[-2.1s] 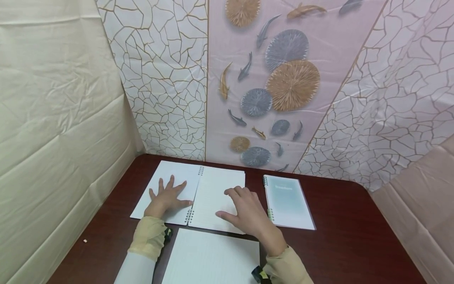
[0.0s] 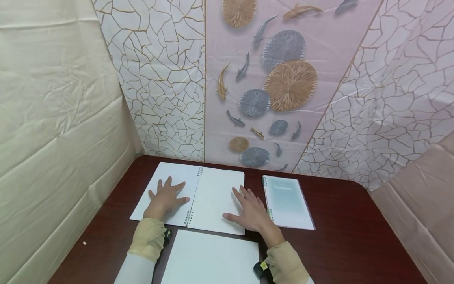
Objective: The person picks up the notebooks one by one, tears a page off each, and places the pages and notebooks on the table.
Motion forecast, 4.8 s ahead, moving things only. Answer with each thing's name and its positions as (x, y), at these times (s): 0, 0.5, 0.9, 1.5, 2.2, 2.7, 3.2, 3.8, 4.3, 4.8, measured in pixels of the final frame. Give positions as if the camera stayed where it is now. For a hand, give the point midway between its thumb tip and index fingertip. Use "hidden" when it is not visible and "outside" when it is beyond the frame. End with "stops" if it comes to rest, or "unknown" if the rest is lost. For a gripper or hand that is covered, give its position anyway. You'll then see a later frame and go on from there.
left hand: (191, 189) (188, 188) (181, 186) (164, 191) (166, 194) (164, 193) (163, 192) (157, 187) (151, 187) (152, 181)

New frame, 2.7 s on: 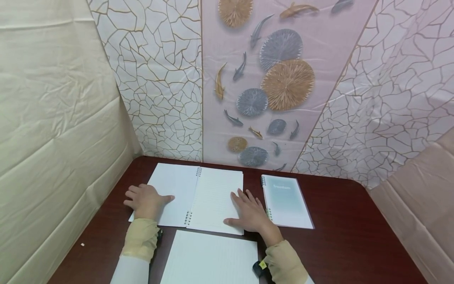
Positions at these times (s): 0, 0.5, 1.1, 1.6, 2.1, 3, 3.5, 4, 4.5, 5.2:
pale pink spiral notebook: (194, 197) (195, 197) (195, 197) (194, 196) (194, 195) (195, 194) (196, 193) (198, 193) (200, 193) (204, 194)
left hand: (163, 193) (161, 193) (156, 188) (149, 187) (150, 182) (156, 176) (162, 174) (169, 171) (177, 169) (184, 171)

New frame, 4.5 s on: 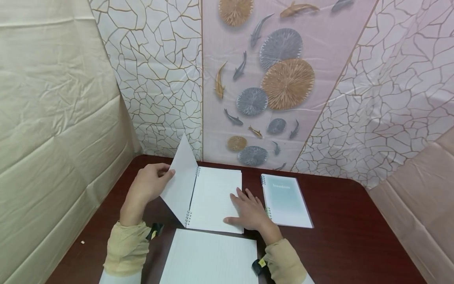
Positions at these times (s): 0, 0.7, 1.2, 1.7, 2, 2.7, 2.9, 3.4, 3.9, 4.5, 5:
pale pink spiral notebook: (200, 192) (204, 192) (208, 193) (210, 195) (213, 195) stops
left hand: (177, 168) (184, 170) (194, 170) (199, 171) (205, 172) (210, 174) (212, 174) (220, 179) (229, 185) (238, 199) (242, 207)

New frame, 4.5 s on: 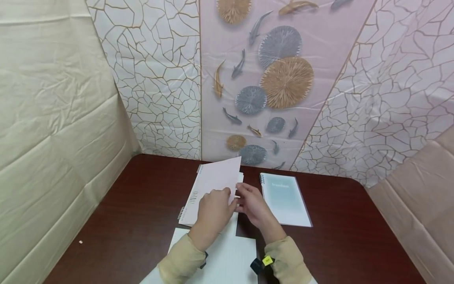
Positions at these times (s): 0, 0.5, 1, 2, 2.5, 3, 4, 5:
left hand: (237, 198) (241, 206) (241, 210) (221, 208) stops
right hand: (239, 184) (241, 192) (242, 197) (243, 198) (243, 200) (242, 202) (239, 197) (237, 199)

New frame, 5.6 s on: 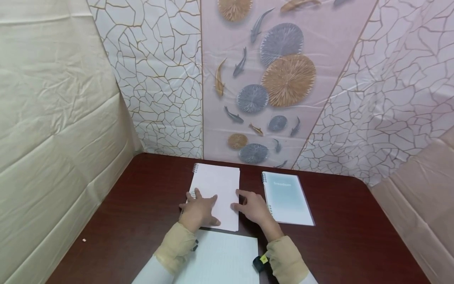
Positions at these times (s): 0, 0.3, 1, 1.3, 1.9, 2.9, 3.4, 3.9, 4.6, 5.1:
left hand: (223, 207) (221, 193) (223, 170) (221, 170) (218, 169) (238, 183) (267, 199) (286, 211) (290, 217) (290, 210)
right hand: (238, 196) (238, 192) (251, 175) (261, 171) (270, 167) (309, 177) (302, 189) (303, 193) (302, 193) (309, 186)

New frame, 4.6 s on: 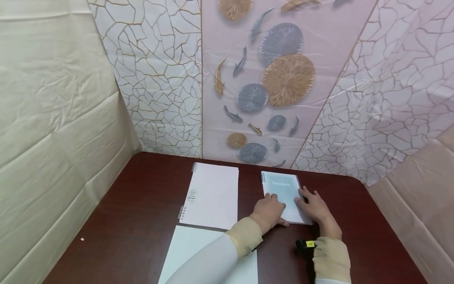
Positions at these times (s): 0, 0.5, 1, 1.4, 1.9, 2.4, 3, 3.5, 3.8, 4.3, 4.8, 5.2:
small teal spiral notebook: (286, 197) (285, 196) (286, 194) (286, 194) (287, 194) (288, 192) (286, 191) (283, 193) (280, 194) (277, 194) (274, 194) (271, 194)
left hand: (289, 217) (289, 209) (288, 208) (288, 209) (289, 213) (290, 204) (286, 179) (279, 168) (275, 166) (270, 165) (258, 168) (247, 173)
right hand: (301, 193) (308, 186) (316, 182) (312, 181) (311, 181) (310, 178) (298, 172) (286, 171) (279, 174) (272, 176) (262, 181) (256, 186)

